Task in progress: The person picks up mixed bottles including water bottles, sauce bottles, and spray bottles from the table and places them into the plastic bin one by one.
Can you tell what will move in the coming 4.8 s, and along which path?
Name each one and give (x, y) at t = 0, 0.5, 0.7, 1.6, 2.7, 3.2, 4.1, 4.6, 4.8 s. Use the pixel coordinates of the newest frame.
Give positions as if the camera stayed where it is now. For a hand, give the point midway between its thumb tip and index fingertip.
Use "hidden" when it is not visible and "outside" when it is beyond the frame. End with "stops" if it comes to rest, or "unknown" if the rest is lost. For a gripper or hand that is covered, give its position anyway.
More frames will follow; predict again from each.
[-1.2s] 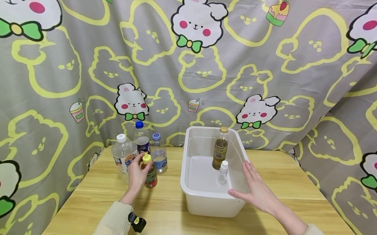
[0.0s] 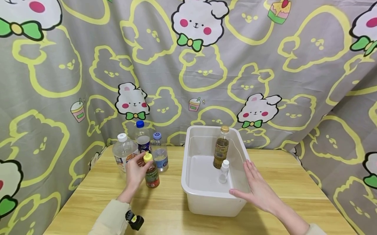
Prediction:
sauce bottle with yellow nozzle cap: (151, 174) (155, 174) (156, 172) (162, 163) (179, 149) (195, 150) (211, 162) (219, 170) (221, 174)
left hand: (147, 158) (151, 157) (153, 156) (161, 145) (179, 129) (197, 130) (216, 145) (225, 157) (228, 161)

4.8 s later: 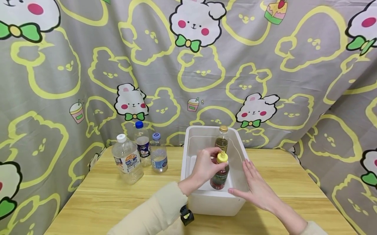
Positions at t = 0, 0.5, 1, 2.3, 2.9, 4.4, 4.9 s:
sauce bottle with yellow nozzle cap: (220, 173) (225, 179) (228, 182) (229, 186) stops
left hand: (227, 160) (232, 166) (234, 173) (234, 181) (235, 183) (227, 177) (214, 167)

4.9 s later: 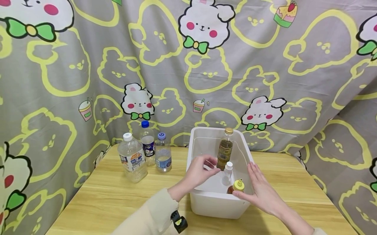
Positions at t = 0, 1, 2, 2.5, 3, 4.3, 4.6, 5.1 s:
left hand: (219, 168) (180, 159) (146, 153) (134, 147) (128, 140) (127, 137) (128, 137) (131, 136)

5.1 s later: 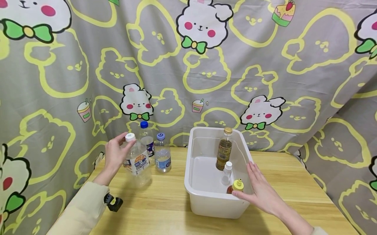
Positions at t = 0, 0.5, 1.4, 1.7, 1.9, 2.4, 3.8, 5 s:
large clear bottle with white cap: (137, 161) (143, 162) (156, 151) (161, 144) (166, 140) (179, 131) (205, 134) (205, 142)
left hand: (130, 137) (136, 135) (152, 119) (158, 111) (162, 107) (177, 98) (206, 108) (208, 121)

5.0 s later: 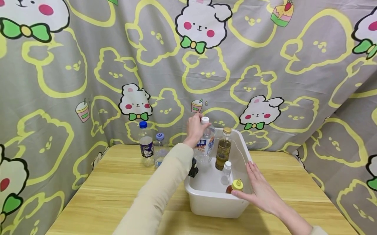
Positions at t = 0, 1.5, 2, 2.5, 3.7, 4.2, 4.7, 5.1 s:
left hand: (208, 121) (208, 128) (209, 129) (210, 128) (198, 129) (182, 133) (169, 133) (163, 134)

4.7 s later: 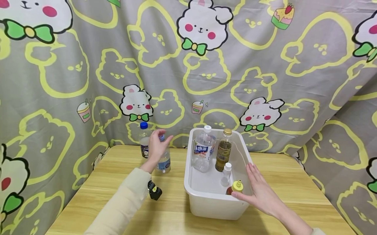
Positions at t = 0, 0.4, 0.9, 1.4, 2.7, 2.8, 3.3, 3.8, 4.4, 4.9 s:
small water bottle with lavender cap and blue label: (164, 157) (164, 157) (164, 156) (165, 156) (166, 153) (167, 152) (174, 150) hidden (190, 135) (205, 141)
left hand: (169, 134) (164, 134) (161, 137) (161, 137) (164, 132) (164, 132) (169, 128) (175, 120) (187, 113) (200, 118)

